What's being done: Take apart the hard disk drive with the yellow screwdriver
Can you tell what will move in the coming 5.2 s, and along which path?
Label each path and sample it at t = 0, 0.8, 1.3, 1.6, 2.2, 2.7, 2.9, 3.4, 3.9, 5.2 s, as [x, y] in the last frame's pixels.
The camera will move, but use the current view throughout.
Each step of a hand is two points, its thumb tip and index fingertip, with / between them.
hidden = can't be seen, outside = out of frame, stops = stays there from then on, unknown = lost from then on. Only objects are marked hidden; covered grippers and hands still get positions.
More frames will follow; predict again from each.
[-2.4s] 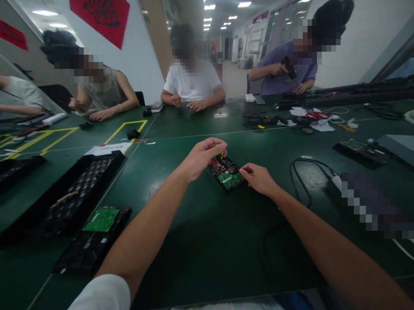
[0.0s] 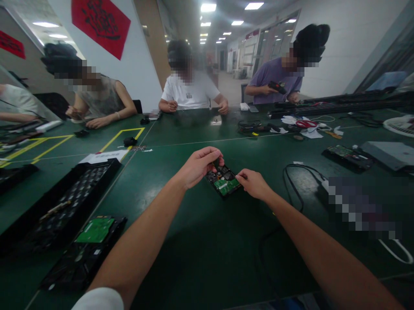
yellow and black screwdriver: [216, 163] [217, 163] [217, 163] [219, 163] [224, 162] stops
left hand: [221, 152]/[222, 157] [221, 151]/[222, 156] [221, 151]/[222, 156] [223, 153]/[225, 158] [225, 153]/[228, 158] [227, 149]/[230, 155] stops
right hand: [237, 176]/[237, 180] [237, 176]/[237, 180] [237, 175]/[238, 181] [237, 174]/[239, 178] [239, 175]/[242, 181] [241, 176]/[241, 181] [241, 175]/[241, 181] [252, 169]/[250, 170] [243, 172]/[242, 171] [251, 171]/[246, 168]

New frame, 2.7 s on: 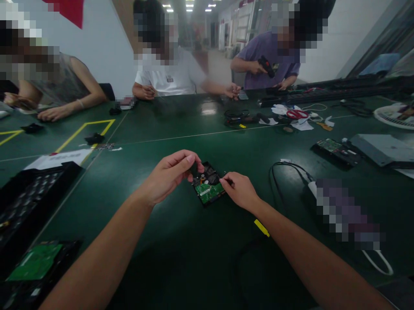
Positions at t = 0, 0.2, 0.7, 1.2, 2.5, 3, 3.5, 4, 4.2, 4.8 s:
yellow and black screwdriver: [194, 168] [193, 168] [192, 169] [192, 169] [192, 171] [191, 166] [187, 164] [187, 165] [190, 166] [188, 161]
left hand: [195, 157]/[202, 162] [194, 155]/[201, 161] [193, 157]/[200, 161] [194, 157]/[201, 161] [191, 166]/[199, 160] [191, 164]/[198, 156] [198, 168]/[188, 161] [192, 164]/[190, 158] [188, 161]/[195, 156] [193, 165]/[192, 155]
right hand: [221, 179]/[223, 184] [222, 179]/[223, 184] [235, 170]/[233, 170] [225, 174]/[225, 171] [234, 172]/[229, 169] [223, 179]/[225, 178] [222, 180]/[227, 182] stops

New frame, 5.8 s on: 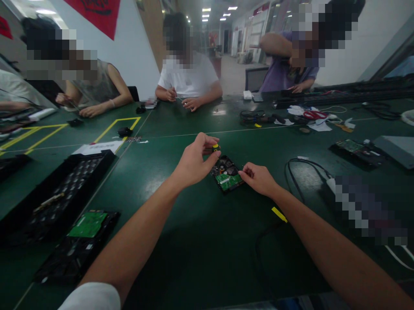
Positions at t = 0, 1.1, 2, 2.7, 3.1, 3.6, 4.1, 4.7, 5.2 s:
left hand: [220, 153]/[216, 146] [223, 154]/[216, 146] [220, 154]/[222, 140] [217, 151]/[221, 142] [221, 156]/[216, 142] [222, 154]/[217, 144] [216, 150]/[222, 142] [220, 153]/[218, 145] [215, 151]/[219, 142]

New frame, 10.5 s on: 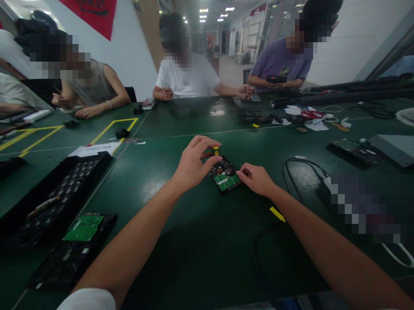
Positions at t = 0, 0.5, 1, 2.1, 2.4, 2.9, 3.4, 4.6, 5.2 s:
left hand: [219, 157]/[221, 146] [219, 157]/[224, 142] [214, 153]/[225, 143] [213, 153]/[223, 142] [217, 157]/[219, 142] [214, 154]/[219, 145] [220, 156]/[212, 146] [220, 155]/[213, 147] [218, 155]/[216, 143]

